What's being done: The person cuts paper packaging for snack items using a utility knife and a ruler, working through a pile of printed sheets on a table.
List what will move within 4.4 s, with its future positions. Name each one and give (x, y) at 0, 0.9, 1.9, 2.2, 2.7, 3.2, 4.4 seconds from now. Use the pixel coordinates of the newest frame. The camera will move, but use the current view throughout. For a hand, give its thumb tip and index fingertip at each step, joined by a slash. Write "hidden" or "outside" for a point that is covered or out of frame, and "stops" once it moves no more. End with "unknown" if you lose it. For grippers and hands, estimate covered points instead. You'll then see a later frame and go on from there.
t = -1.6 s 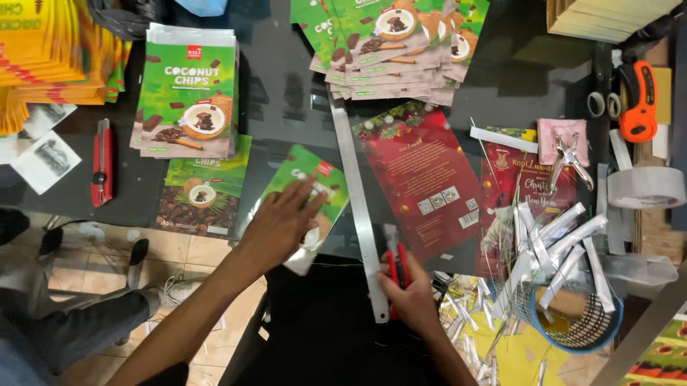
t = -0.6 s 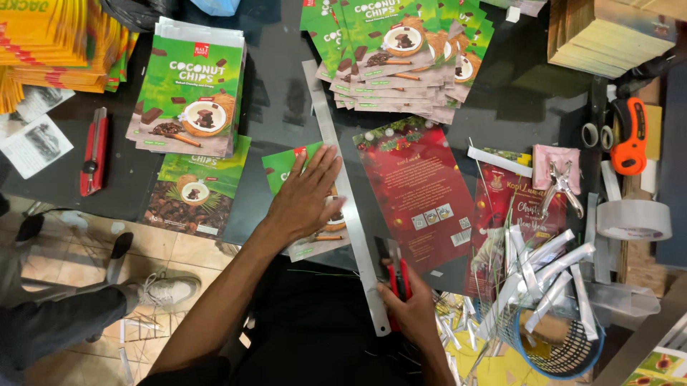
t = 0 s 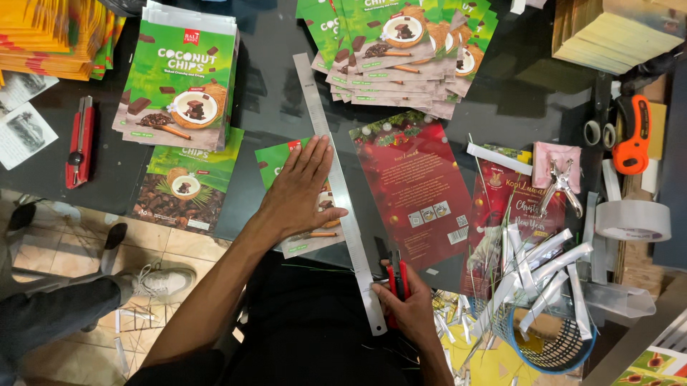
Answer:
long steel ruler: (340, 195) (339, 194) (341, 194) (342, 196) (345, 199) (363, 191) (344, 197)
red utility knife: (396, 279) (397, 240) (407, 302) (409, 319) (395, 282) (428, 256) (396, 277)
green coconut chips pouch: (302, 196) (301, 197) (303, 197) (304, 199) (305, 195) (305, 236) (306, 195)
left hand: (348, 212)/(333, 147) (351, 229)/(333, 148) (350, 227)/(332, 150) (355, 226)/(340, 152) (334, 195)/(321, 165) (266, 229)/(256, 195) (352, 206)/(335, 147)
right hand: (375, 286)/(383, 263) (385, 248)/(393, 230) (365, 249)/(362, 207) (404, 334)/(406, 298) (382, 290)/(385, 277) (406, 269)/(416, 254) (380, 284)/(386, 271)

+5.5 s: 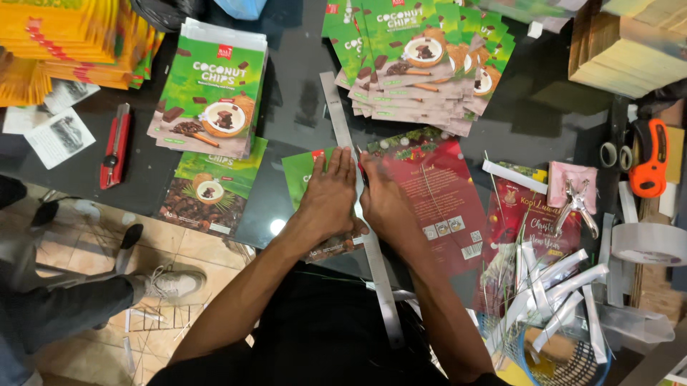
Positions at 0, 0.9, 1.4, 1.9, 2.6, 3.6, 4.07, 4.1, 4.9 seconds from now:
long steel ruler: (362, 210) (363, 210) (361, 216) (382, 202) (380, 202) (368, 213) (362, 208) (362, 208) (356, 204)
red utility knife: (365, 169) (545, 329) (406, 292) (444, 267) (443, 265) (423, 290) (407, 288) (406, 289) (400, 287)
green coconut chips pouch: (325, 206) (325, 205) (324, 223) (357, 226) (432, 73) stops
green coconut chips pouch: (210, 90) (210, 90) (210, 90) (210, 90) (209, 127) (312, 215) (314, 210) stops
left hand: (362, 231)/(353, 162) (477, 296)/(468, 237) (340, 239)/(343, 209) (336, 223)/(362, 214) (227, 149)/(233, 130) (352, 222)/(351, 177) (360, 215)/(363, 172) (361, 215)/(362, 172) (366, 221)/(358, 169)
right hand: (368, 191)/(362, 156) (516, 325)/(532, 324) (393, 304)/(397, 291) (431, 280)/(436, 268) (430, 278)/(437, 267) (402, 304)/(416, 289) (390, 301)/(402, 283) (388, 301)/(400, 283) (384, 295)/(394, 280)

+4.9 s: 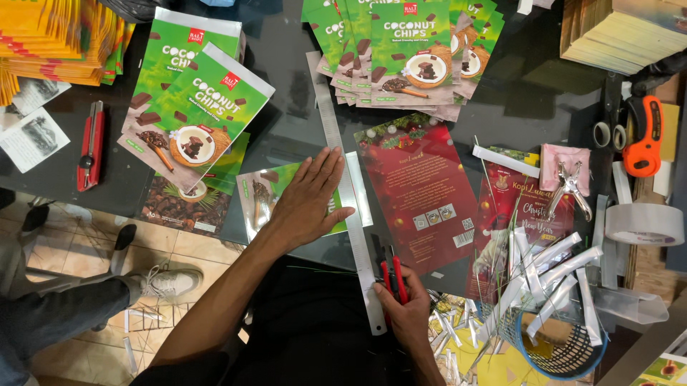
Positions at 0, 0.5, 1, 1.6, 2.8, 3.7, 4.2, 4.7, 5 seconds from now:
red utility knife: (393, 277) (391, 276) (360, 175) (406, 320) (392, 277) (396, 278) (389, 216) (346, 155) (388, 212)
left hand: (354, 211)/(344, 158) (359, 232)/(342, 156) (358, 245)/(345, 160) (358, 238)/(349, 159) (334, 184)/(340, 151) (353, 217)/(337, 146) (357, 220)/(336, 148) (350, 216)/(335, 146) (354, 222)/(336, 148)
right hand: (376, 285)/(386, 269) (379, 288)/(387, 267) (360, 195)/(354, 159) (401, 334)/(404, 295) (379, 289)/(386, 272) (379, 289)/(388, 266) (380, 226)/(389, 199) (346, 179)/(344, 141) (367, 242)/(364, 201)

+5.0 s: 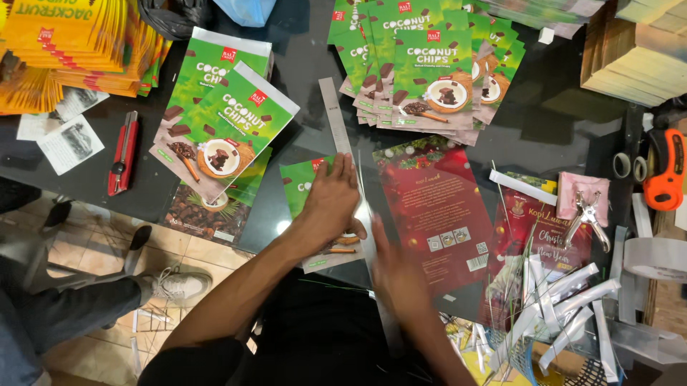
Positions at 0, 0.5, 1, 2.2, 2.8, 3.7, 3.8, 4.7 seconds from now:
long steel ruler: (362, 217) (362, 225) (378, 220) (363, 224) (364, 222) (365, 222) (366, 222) (368, 229)
red utility knife: (399, 233) (459, 323) (432, 280) (409, 299) (409, 300) (366, 183) (371, 196) (413, 308)
green coconut chips pouch: (322, 213) (324, 217) (322, 263) (325, 217) (325, 214) (325, 213) (325, 214) (325, 220)
left hand: (364, 240)/(351, 166) (376, 370)/(398, 366) (369, 309)/(365, 252) (369, 235)/(358, 173) (371, 242)/(355, 170) (356, 228)/(356, 171) (361, 224)/(357, 171) (355, 242)/(351, 206)
right hand: (377, 261)/(376, 221) (443, 332)/(452, 324) (418, 295)/(423, 283) (393, 308)/(400, 300) (395, 313)/(403, 294) (369, 207)/(361, 166) (379, 243)/(372, 210) (402, 318)/(404, 301)

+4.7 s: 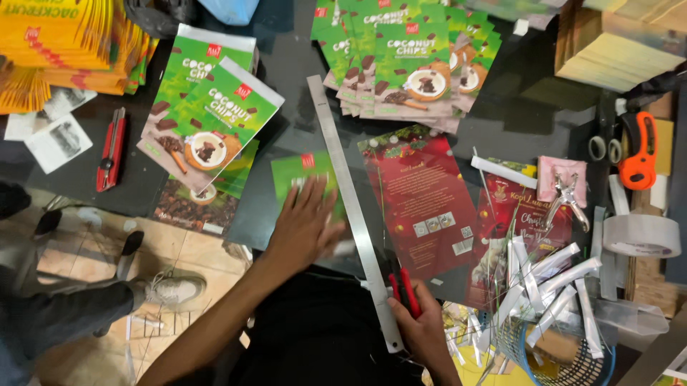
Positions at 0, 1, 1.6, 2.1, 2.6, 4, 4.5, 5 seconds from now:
long steel ruler: (354, 214) (348, 207) (348, 207) (349, 208) (356, 205) (345, 204) (348, 204) (349, 208)
red utility knife: (401, 289) (459, 235) (410, 215) (393, 293) (419, 274) (373, 196) (413, 256) (449, 309)
green coconut chips pouch: (312, 207) (397, 61) stops
green coconut chips pouch: (211, 127) (211, 127) (202, 114) (209, 112) (291, 220) (298, 206) (297, 205) (296, 213)
silver foil offcut strip: hidden hidden hidden hidden hidden hidden (354, 180) (413, 277)
left hand: (342, 227)/(337, 191) (327, 120)/(315, 62) (207, 140)/(217, 131) (215, 128)/(213, 147) (320, 232)/(319, 206) (356, 229)/(341, 173) (356, 229)/(343, 173) (367, 319)/(389, 338)
right hand: (390, 299)/(392, 284) (436, 249)/(466, 245) (392, 240)/(418, 223) (377, 305)/(388, 299) (396, 290)/(404, 276) (371, 211)/(370, 175) (357, 220)/(353, 186) (435, 320)/(444, 306)

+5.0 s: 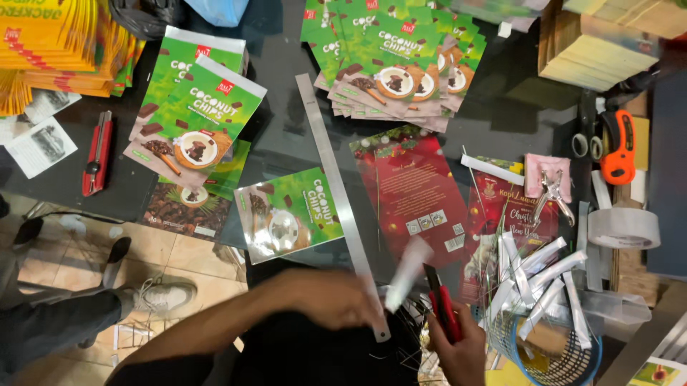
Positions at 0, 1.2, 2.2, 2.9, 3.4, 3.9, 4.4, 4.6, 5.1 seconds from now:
long steel ruler: (342, 208) (337, 209) (336, 207) (338, 210) (338, 217) (369, 206) (362, 207) (351, 210) (339, 208)
red utility knife: (442, 306) (385, 283) (348, 171) (388, 311) (455, 296) (438, 257) (425, 266) (406, 274) (389, 283)
green coconut chips pouch: (290, 214) (296, 201) (297, 199) (298, 202) (298, 207) (301, 260) (286, 222) (300, 221) (303, 204)
left hand: (363, 318)/(386, 336) (337, 208)/(324, 158) (348, 237)/(326, 159) (345, 233)/(328, 156) (409, 331)/(417, 326) (352, 288)/(344, 243) (266, 214)/(228, 169) (293, 216)/(285, 175) (338, 207)/(333, 164)
right hand: (430, 317)/(438, 303) (371, 291)/(378, 275) (349, 188)/(345, 152) (392, 337)/(389, 298) (436, 304)/(448, 293) (418, 281)/(425, 267) (405, 283)/(413, 269) (389, 290)/(398, 278) (372, 295)/(380, 279)

